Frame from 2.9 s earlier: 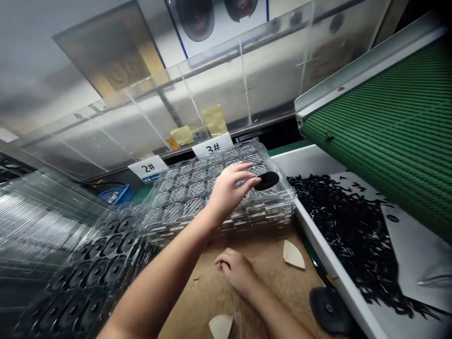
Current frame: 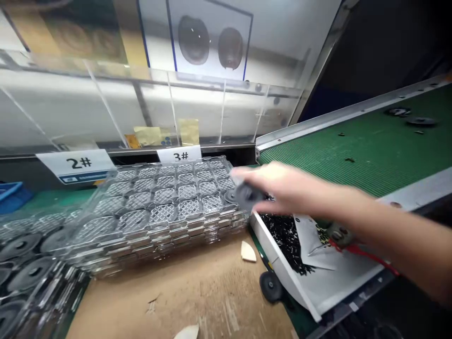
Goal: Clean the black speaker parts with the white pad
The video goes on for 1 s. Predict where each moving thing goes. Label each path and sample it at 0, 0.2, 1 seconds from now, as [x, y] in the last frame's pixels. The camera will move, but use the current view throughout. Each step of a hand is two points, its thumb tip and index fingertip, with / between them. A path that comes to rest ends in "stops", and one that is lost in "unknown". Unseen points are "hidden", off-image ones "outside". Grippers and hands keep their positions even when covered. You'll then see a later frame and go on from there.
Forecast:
black oval speaker part: [249, 196] outside outside
right hand: [259, 210]/[236, 174] outside outside

